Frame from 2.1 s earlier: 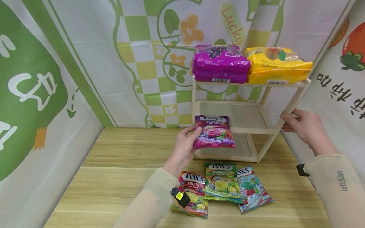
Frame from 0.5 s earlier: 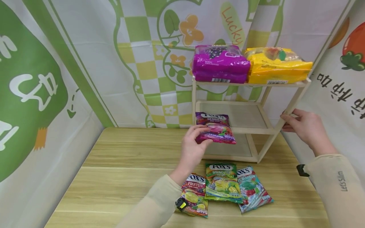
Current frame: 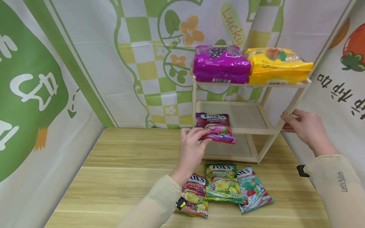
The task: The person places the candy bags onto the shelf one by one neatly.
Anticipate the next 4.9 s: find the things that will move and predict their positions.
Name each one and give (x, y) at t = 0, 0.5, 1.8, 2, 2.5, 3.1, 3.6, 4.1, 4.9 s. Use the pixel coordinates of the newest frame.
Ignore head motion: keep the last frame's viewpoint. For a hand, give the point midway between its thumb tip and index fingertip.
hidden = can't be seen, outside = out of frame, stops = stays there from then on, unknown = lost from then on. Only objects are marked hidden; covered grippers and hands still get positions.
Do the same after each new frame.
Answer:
purple Fox's berries candy bag: (215, 128) (215, 128) (214, 126) (215, 126) (214, 125) (215, 124) (214, 122) (214, 121) (214, 119)

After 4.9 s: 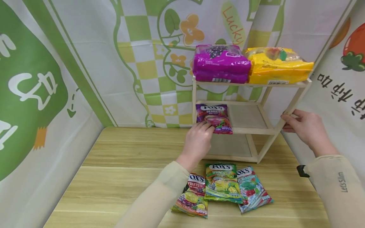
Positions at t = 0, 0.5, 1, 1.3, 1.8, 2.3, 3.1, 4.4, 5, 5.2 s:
left hand: (204, 130) (204, 129) (204, 128) (204, 128) (204, 127) (205, 126) (197, 123) (190, 111) stops
right hand: (274, 115) (274, 115) (273, 115) (273, 115) (274, 115) (274, 115) (274, 115) (273, 124) (263, 158) (260, 167)

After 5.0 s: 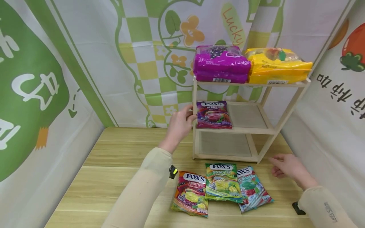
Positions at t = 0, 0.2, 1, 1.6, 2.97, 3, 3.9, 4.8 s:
light blue Fox's mint candy bag: (252, 189) (252, 189) (252, 189) (252, 190) (251, 190) (251, 190) (251, 188) (257, 181)
right hand: (263, 157) (260, 166) (249, 177) (248, 181) (248, 184) (248, 183) (248, 180) (253, 173)

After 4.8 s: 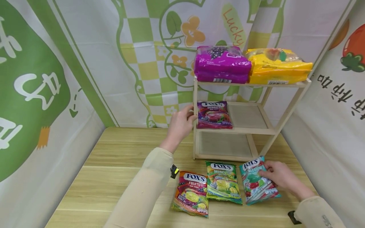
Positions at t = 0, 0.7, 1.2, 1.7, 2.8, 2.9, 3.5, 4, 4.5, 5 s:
light blue Fox's mint candy bag: (257, 181) (257, 175) (255, 170) (253, 166) (255, 158) (255, 158) (259, 151) (259, 146) (259, 141) (257, 139)
right hand: (254, 173) (254, 169) (254, 165) (256, 163) (259, 157) (259, 156) (263, 151) (264, 147) (262, 141) (260, 137)

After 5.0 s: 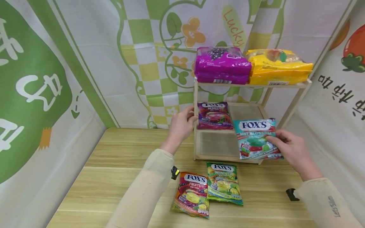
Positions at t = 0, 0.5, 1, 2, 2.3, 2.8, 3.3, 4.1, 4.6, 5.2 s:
light blue Fox's mint candy bag: (258, 139) (257, 138) (257, 138) (256, 137) (256, 137) (255, 137) (254, 135) (251, 132) (252, 130) (251, 128)
right hand: (261, 138) (260, 135) (261, 133) (261, 131) (261, 130) (260, 128) (261, 126) (264, 126) (258, 130) (250, 136)

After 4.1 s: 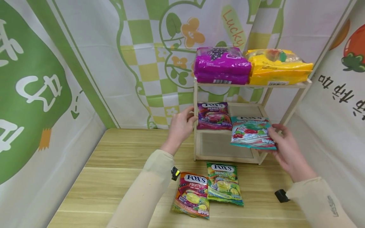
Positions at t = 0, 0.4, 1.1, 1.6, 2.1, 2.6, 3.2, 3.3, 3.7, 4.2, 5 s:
light blue Fox's mint candy bag: (252, 132) (252, 131) (251, 128) (250, 127) (250, 126) (249, 124) (249, 122) (249, 122) (249, 121) stops
right hand: (264, 126) (258, 131) (250, 137) (247, 134) (243, 135) (242, 134) (242, 131) (242, 131) (242, 129) stops

